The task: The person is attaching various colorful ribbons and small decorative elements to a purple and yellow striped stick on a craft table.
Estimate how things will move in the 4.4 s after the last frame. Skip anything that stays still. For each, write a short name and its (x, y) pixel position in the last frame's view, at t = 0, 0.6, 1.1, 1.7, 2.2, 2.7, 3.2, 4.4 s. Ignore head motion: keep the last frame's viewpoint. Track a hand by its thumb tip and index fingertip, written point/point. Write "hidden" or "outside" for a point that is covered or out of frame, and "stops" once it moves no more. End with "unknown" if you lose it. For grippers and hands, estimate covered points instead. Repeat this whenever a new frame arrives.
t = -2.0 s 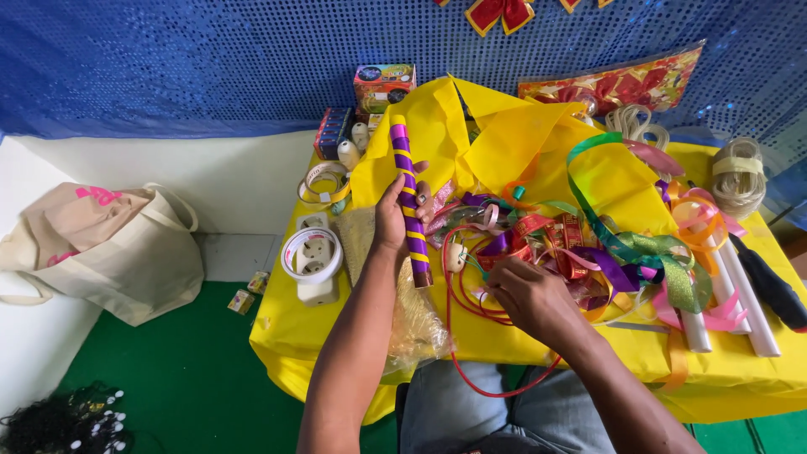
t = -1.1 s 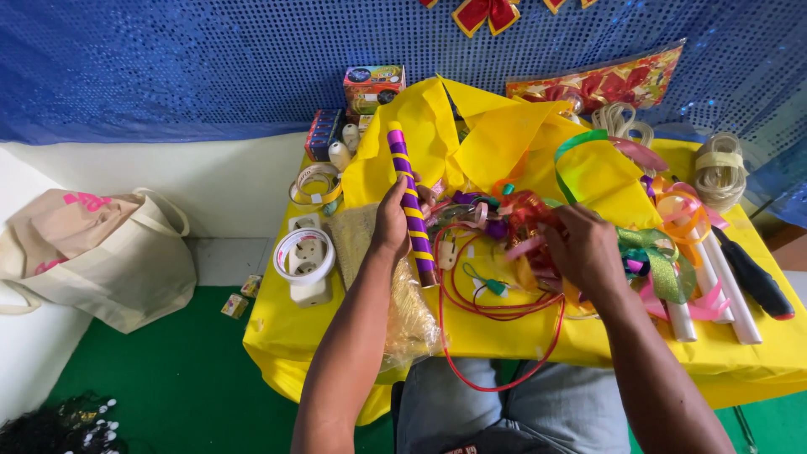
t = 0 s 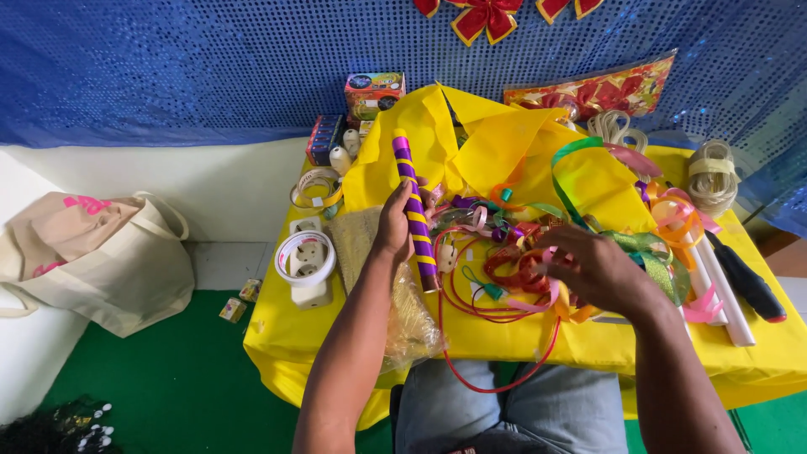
purple and yellow striped stick: (415, 211) (417, 211) (409, 209) (398, 205) (401, 209) (402, 210) (413, 212) (436, 214)
left hand: (407, 182)/(423, 182) (409, 181)/(426, 181) (398, 180)/(415, 179) (381, 178)/(402, 174) (387, 180)/(410, 173) (390, 179)/(413, 174) (407, 182)/(428, 179) (422, 184)/(437, 187)
right hand: (540, 266)/(534, 249) (514, 269)/(506, 264) (520, 207)/(515, 205) (508, 210)/(510, 201) (463, 226)/(451, 204) (471, 230)/(474, 228) (477, 228)/(461, 211) (504, 192)/(506, 178)

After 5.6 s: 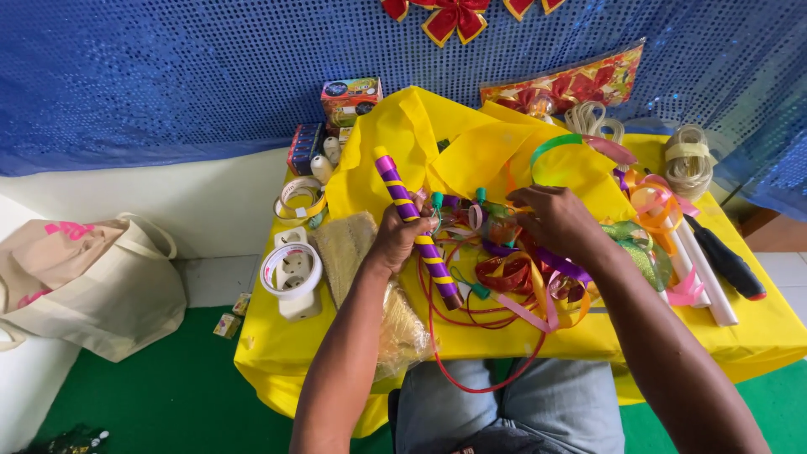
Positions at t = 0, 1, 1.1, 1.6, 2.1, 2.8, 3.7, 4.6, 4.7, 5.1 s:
small green socket with wire loop: (480, 194) (480, 194) (480, 194) (480, 194) (480, 194) (480, 194) (501, 173) (516, 168) (518, 164) (527, 158)
left hand: (436, 221)/(420, 208) (440, 220)/(437, 206) (441, 222)/(437, 207) (438, 223)/(435, 208) (439, 224)/(437, 209) (437, 223)/(435, 208) (437, 224)/(435, 210) (433, 220)/(430, 205) stops
right hand: (516, 218)/(508, 202) (508, 260)/(503, 236) (509, 247)/(500, 224) (540, 227)/(541, 226) (518, 205)/(514, 204) (488, 231)/(479, 231) (489, 177)/(498, 165) (509, 164)/(523, 165) (513, 160)/(526, 165) (529, 147)/(537, 152)

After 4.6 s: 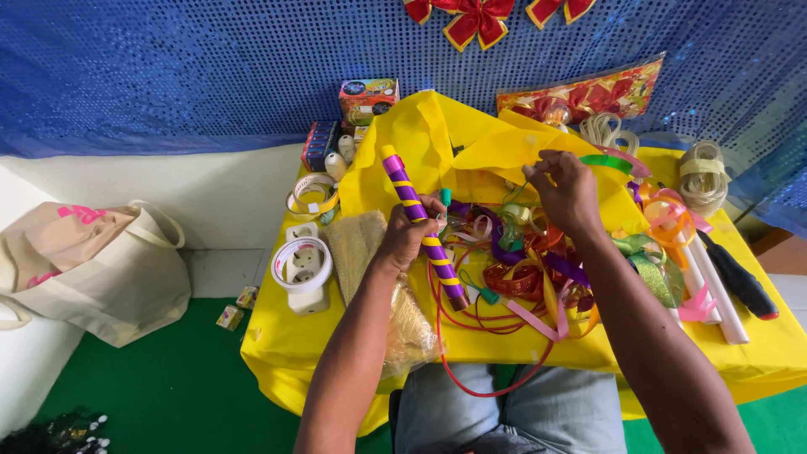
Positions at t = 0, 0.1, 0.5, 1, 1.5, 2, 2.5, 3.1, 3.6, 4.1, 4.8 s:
purple and yellow striped stick: (424, 228) (424, 229) (424, 229) (424, 230) (425, 230) (426, 228) (429, 230) (426, 228) (426, 228) (406, 226) (404, 233)
red ribbon with gold pattern: (520, 275) (520, 275) (520, 275) (520, 275) (520, 275) (520, 275) (520, 275) (520, 275) (520, 275) (520, 275) (543, 267)
small green socket with wire loop: (532, 174) (534, 170) (544, 165) (539, 174) (528, 174) (518, 174) (510, 173) stops
large yellow fabric sheet: (540, 151) (540, 151) (540, 151) (540, 151) (534, 156) (532, 144) (534, 135) (529, 140) (530, 139) (543, 155) (543, 155)
left hand: (447, 221)/(445, 206) (447, 221)/(444, 206) (447, 222)/(445, 207) (448, 223)/(446, 207) (446, 224)/(445, 209) (449, 227)/(448, 212) (450, 231)/(449, 216) (450, 232)/(450, 217) (449, 232)/(450, 217) (422, 212)/(424, 200) (418, 219)/(424, 205)
right hand: (525, 170)/(538, 171) (530, 167)/(542, 172) (546, 154)/(554, 159) (530, 165)/(544, 170) (514, 202)/(519, 202) (519, 179)/(517, 166) (533, 159)/(531, 159) (517, 167)/(523, 155) (512, 172)/(512, 180) (526, 192)/(520, 185) (547, 249)/(552, 238)

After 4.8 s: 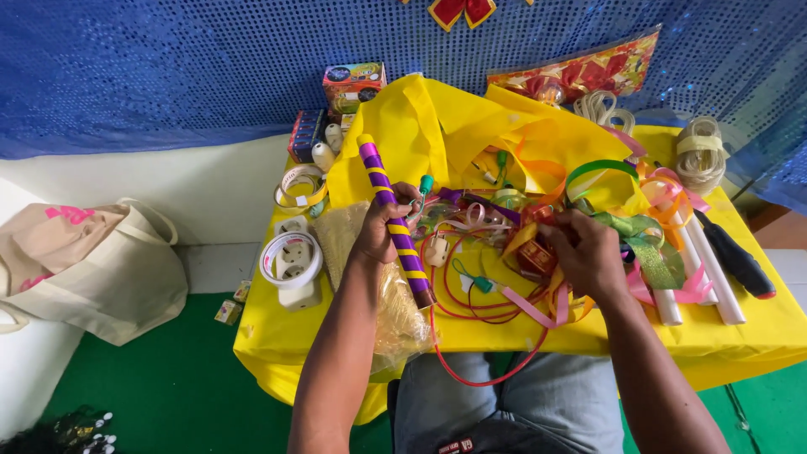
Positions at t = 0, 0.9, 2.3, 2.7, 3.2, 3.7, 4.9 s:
purple and yellow striped stick: (395, 222) (396, 222) (398, 222) (376, 214) (465, 226) (447, 212) (377, 233)
red ribbon with gold pattern: (536, 252) (516, 259) (508, 271) stops
small green socket with wire loop: (426, 184) (429, 186) (430, 185) (402, 171) hidden hidden hidden
small green socket with wire loop: hidden hidden hidden hidden hidden (539, 216) (534, 233)
left hand: (408, 208)/(414, 193) (414, 211)/(418, 196) (416, 211)/(420, 196) (385, 199)/(391, 182) (491, 238)/(499, 222) (480, 201)/(469, 184) (462, 263)/(456, 248)
right hand: (540, 234)/(545, 222) (501, 252)/(505, 246) (519, 228)/(516, 218) (510, 235)/(507, 227) (501, 226)/(494, 188) (527, 223)/(526, 210) (519, 239)/(528, 232)

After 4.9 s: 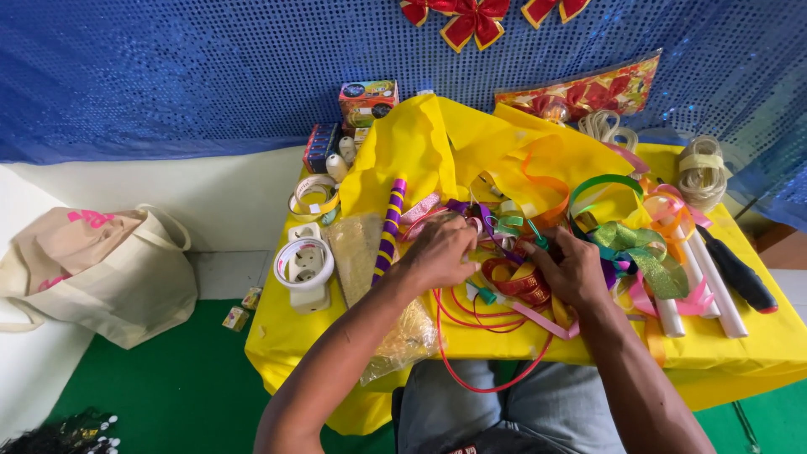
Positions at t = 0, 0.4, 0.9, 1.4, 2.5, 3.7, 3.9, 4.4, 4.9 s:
red ribbon with gold pattern: (520, 282) (518, 278) (490, 240) (523, 271) (521, 281) (505, 264) (537, 262) (546, 250) (515, 241)
small green socket with wire loop: hidden hidden hidden hidden hidden (467, 211) (465, 208) (472, 185) (454, 166)
small green socket with wire loop: (541, 241) (542, 241) (545, 238) (552, 233) (568, 226) (511, 265) (503, 276) (562, 206) (548, 197)
left hand: (470, 269)/(464, 255) (498, 289)/(501, 272) (461, 223)/(459, 214) (523, 299)/(510, 273) (506, 257)/(510, 252) (469, 221)/(465, 218) (470, 213)/(463, 212) (474, 189)/(470, 187) (456, 168)/(461, 172)
right hand: (527, 247)/(535, 240) (528, 246)/(537, 239) (528, 243)/(538, 239) (539, 239)/(542, 240) (557, 228)/(553, 241) (495, 273)/(504, 268) (489, 284)/(497, 272) (548, 213)/(555, 202) (529, 202)/(538, 187)

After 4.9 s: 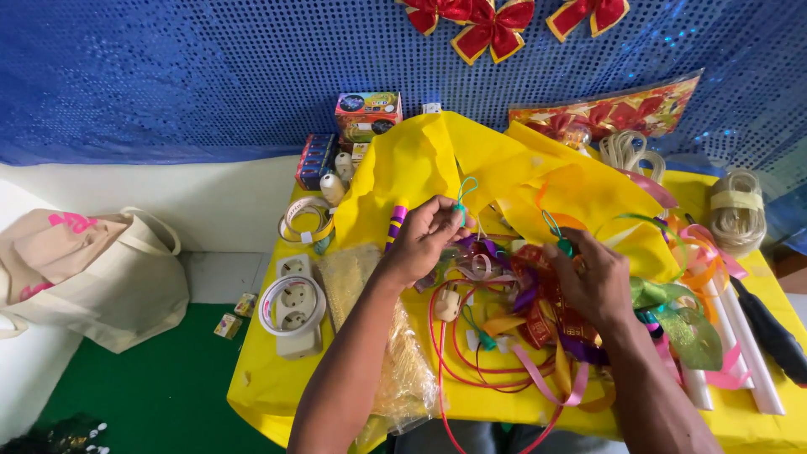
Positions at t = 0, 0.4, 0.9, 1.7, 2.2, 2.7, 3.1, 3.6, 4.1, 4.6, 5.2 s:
small green socket with wire loop: (460, 211) (441, 221) (424, 237) (405, 227) (447, 255) (462, 288) stops
small green socket with wire loop: (565, 246) (561, 257) (552, 268) (551, 274) (551, 275) (548, 276) (545, 277) (543, 279) (541, 279) stops
folded yellow fabric piece: (403, 174) (403, 174) (403, 174) (403, 174) (403, 174) (403, 174) (403, 174) (403, 174) (405, 169) (395, 158) (393, 166)
left hand: (463, 212)/(468, 214) (444, 227)/(448, 228) (446, 247)/(427, 230) (414, 222)/(415, 218) (467, 258)/(449, 259) (466, 253)/(457, 243) (414, 228)/(401, 207) (457, 249)/(448, 223) (445, 198)/(446, 200) (406, 106)/(407, 105) (389, 116)/(385, 114)
right hand: (543, 250)/(554, 233) (545, 262)/(548, 254) (538, 269)/(541, 260) (534, 279)/(542, 270) (534, 279)/(542, 270) (530, 281)/(540, 273) (528, 282)/(537, 275) (527, 284)/(526, 260) (526, 283)/(526, 266) (523, 283)/(529, 280) (517, 285)/(520, 270)

